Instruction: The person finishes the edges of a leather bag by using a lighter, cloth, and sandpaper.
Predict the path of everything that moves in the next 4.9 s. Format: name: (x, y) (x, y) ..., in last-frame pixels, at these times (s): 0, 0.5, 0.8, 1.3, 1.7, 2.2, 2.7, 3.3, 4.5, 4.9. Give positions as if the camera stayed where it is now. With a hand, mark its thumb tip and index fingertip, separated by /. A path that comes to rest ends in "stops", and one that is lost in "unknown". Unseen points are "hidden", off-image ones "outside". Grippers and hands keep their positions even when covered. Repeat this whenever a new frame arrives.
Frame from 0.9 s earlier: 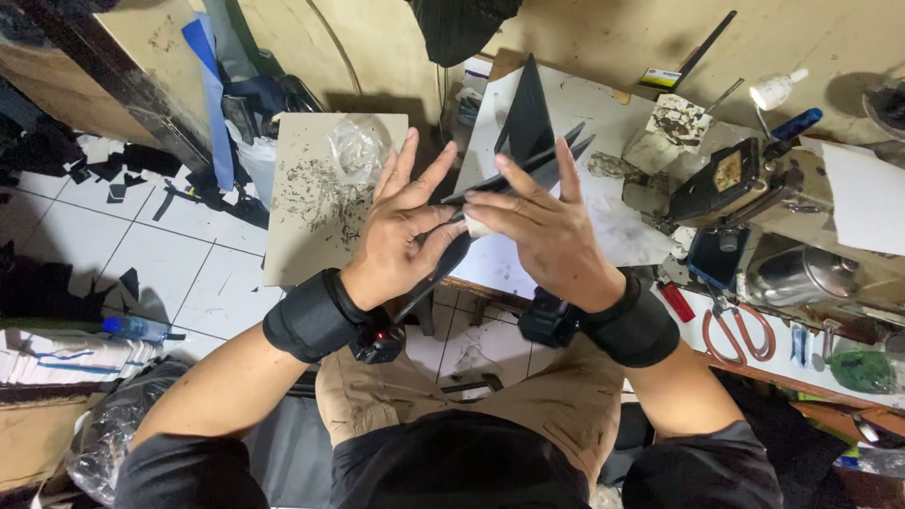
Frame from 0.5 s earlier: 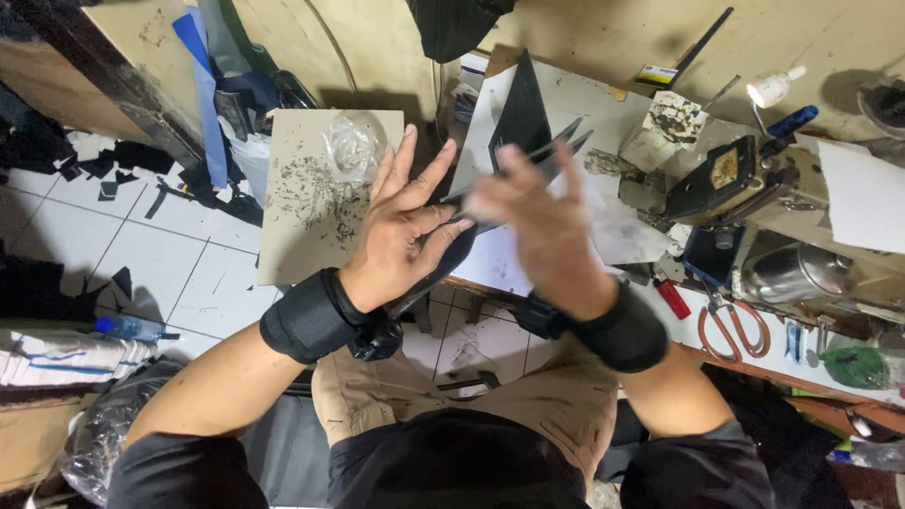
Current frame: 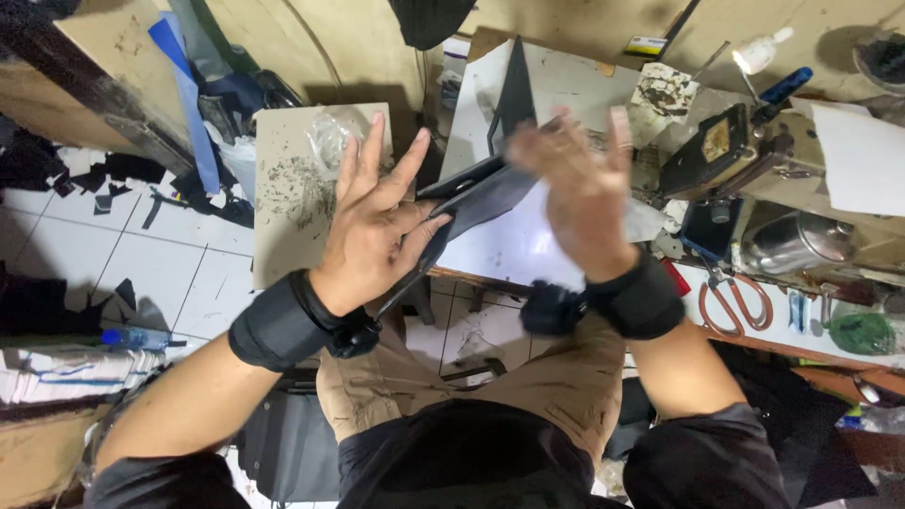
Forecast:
black leather bag: (481, 191) (476, 188) (481, 176) (459, 196) (469, 183) (467, 176) (472, 170) (460, 173) (359, 169) (464, 148)
small piece of sandpaper: hidden hidden hidden hidden (511, 145) (544, 126) (579, 106) (541, 162) (544, 196) (565, 185)
left hand: (440, 222)/(432, 210) (437, 212)/(429, 204) (426, 218)/(421, 207) (419, 214)/(410, 208) (416, 207)/(410, 196) (408, 205)/(406, 193) (407, 201)/(405, 182) (343, 245)/(363, 200) (283, 138)/(283, 130) (388, 57)/(392, 80)
right hand: (558, 158)/(516, 151) (570, 155)/(528, 133) (571, 154)/(531, 131) (526, 164)/(479, 152) (574, 136)/(532, 125) (541, 132)/(507, 98) (584, 114)/(578, 84) (539, 167)/(526, 156) (544, 204)/(532, 195) (561, 196)/(560, 165)

